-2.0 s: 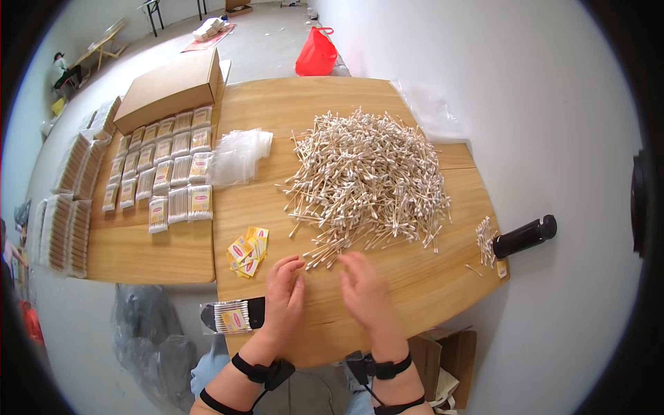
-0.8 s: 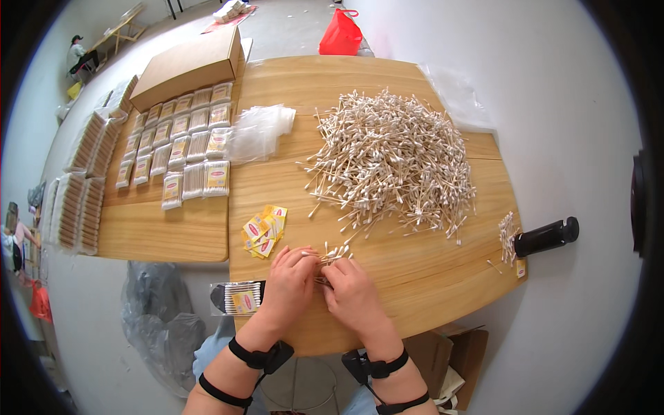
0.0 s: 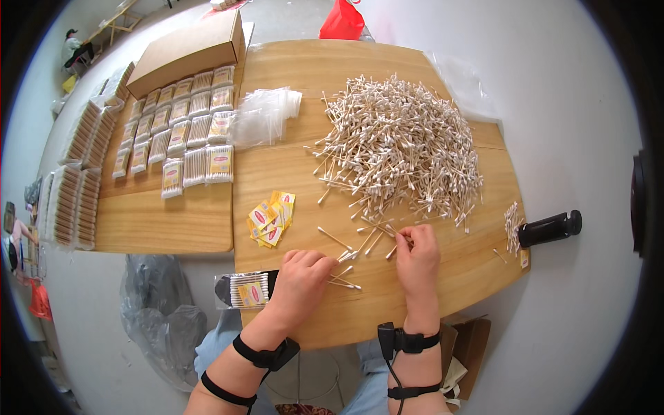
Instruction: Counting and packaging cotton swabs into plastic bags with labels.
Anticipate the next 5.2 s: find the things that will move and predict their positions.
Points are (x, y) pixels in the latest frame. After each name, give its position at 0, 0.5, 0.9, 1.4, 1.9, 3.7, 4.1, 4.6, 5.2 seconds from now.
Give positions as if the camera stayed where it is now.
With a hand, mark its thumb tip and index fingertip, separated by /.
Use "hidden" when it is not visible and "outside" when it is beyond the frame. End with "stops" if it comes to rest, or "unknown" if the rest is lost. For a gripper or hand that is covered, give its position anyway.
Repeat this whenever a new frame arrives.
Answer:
left hand: (329, 271)/(333, 266) (329, 270)/(325, 266) (322, 263)/(318, 261) (317, 259)/(314, 258) (315, 257)/(311, 254) (335, 270)/(330, 266) stops
right hand: (397, 238)/(401, 235) (350, 276)/(353, 272) (361, 272)/(366, 268) (346, 272)/(352, 269) (364, 257)/(368, 254) (358, 268)/(364, 263) (357, 269)/(364, 264) (359, 264)/(365, 262) (360, 264)/(364, 262)

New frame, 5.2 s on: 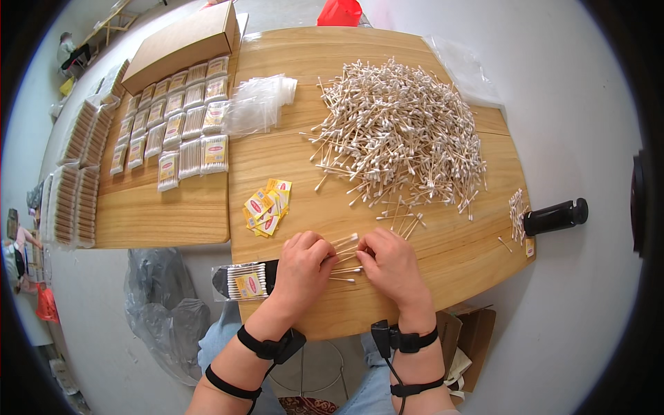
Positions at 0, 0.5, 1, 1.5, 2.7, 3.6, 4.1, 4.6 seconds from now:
small bunch of cotton swabs: (342, 259) (340, 260) (338, 261) (339, 261) (339, 269) (343, 269) (343, 269) (347, 276)
left hand: (335, 259)/(329, 256) (330, 255)/(327, 251) (325, 246)/(322, 242) (327, 248)/(320, 246) (334, 269)/(332, 255) (311, 283)/(307, 266) (299, 248)/(301, 242) (340, 262)/(346, 259)
right hand: (361, 252)/(365, 250) (361, 248)/(363, 244) (359, 249)/(361, 246) (358, 246)/(363, 245) (427, 230)/(423, 217) (404, 233)/(409, 223) (405, 231)/(407, 224) (402, 235)/(405, 228)

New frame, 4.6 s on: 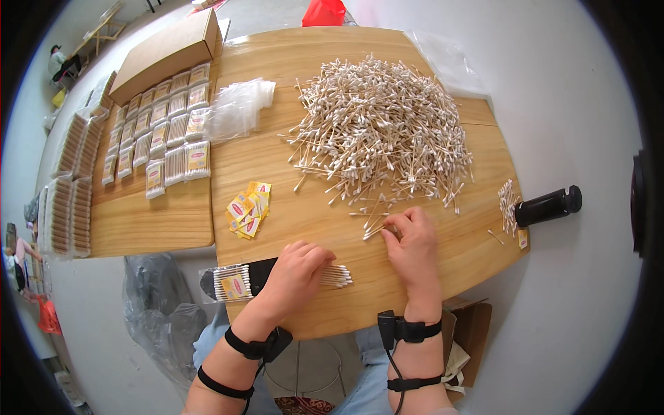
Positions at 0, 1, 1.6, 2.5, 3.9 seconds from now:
small bunch of cotton swabs: (331, 275) (330, 274) (330, 274) (333, 273) (315, 270)
left hand: (323, 261)/(329, 258) (321, 256)/(319, 250) (323, 259)/(322, 250) (327, 259)/(331, 241) (276, 254)/(299, 231)
right hand: (386, 232)/(389, 225) (401, 223)/(407, 224) (357, 230)/(368, 227) (371, 224)/(375, 223) (353, 242)/(330, 225)

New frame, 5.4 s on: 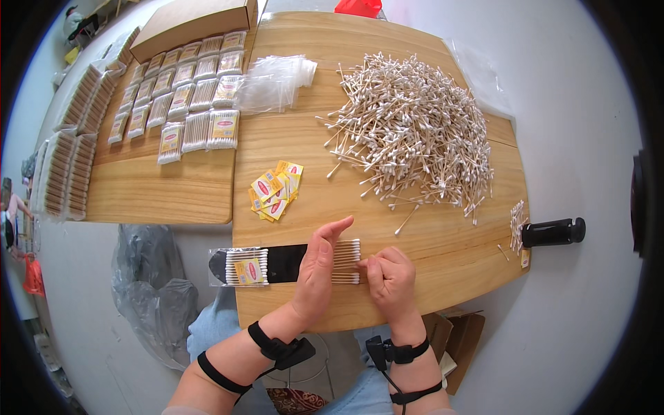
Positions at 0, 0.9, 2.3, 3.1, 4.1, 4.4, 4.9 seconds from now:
right hand: (370, 258)/(363, 264) (367, 251)/(362, 258) (393, 241)/(402, 222) (363, 251)/(355, 239) (376, 282)/(361, 278) (376, 278)/(362, 275) (375, 283)/(364, 280)

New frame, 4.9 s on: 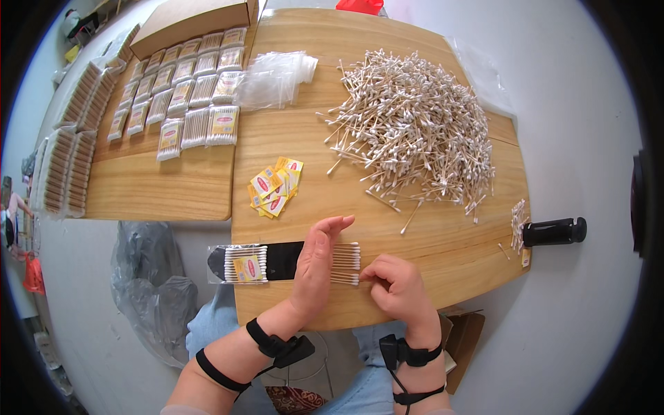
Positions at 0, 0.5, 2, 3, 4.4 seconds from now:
single cotton swab: hidden hidden (349, 235) (482, 233) hidden
single cotton swab: (410, 218) (410, 218) (410, 218) (410, 218) (419, 228)
right hand: (376, 281)/(365, 278) (356, 281)/(359, 280) (364, 257)/(381, 242) (481, 244)/(491, 242) (403, 231)/(414, 230)

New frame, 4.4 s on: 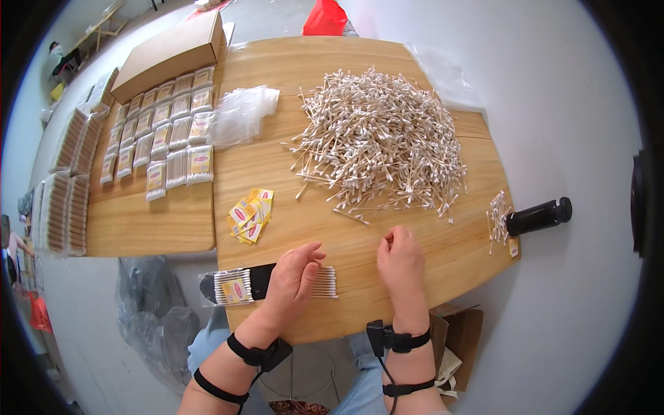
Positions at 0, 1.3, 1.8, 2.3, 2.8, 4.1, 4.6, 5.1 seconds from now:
small bunch of cotton swabs: (321, 282) (310, 279) (307, 278) (312, 278) (312, 279) (313, 279) (311, 280) (306, 276)
left hand: (316, 263)/(316, 242) (278, 263)/(303, 245) (282, 265)/(302, 246) (290, 260)/(313, 244) (292, 259)/(313, 243) unknown
right hand: (379, 241)/(389, 239) (341, 264)/(328, 240) (357, 257)/(337, 247) (343, 277)/(338, 289) (343, 275)/(340, 287) (342, 266)/(337, 273) (338, 268)/(336, 267) (318, 294)/(322, 254)

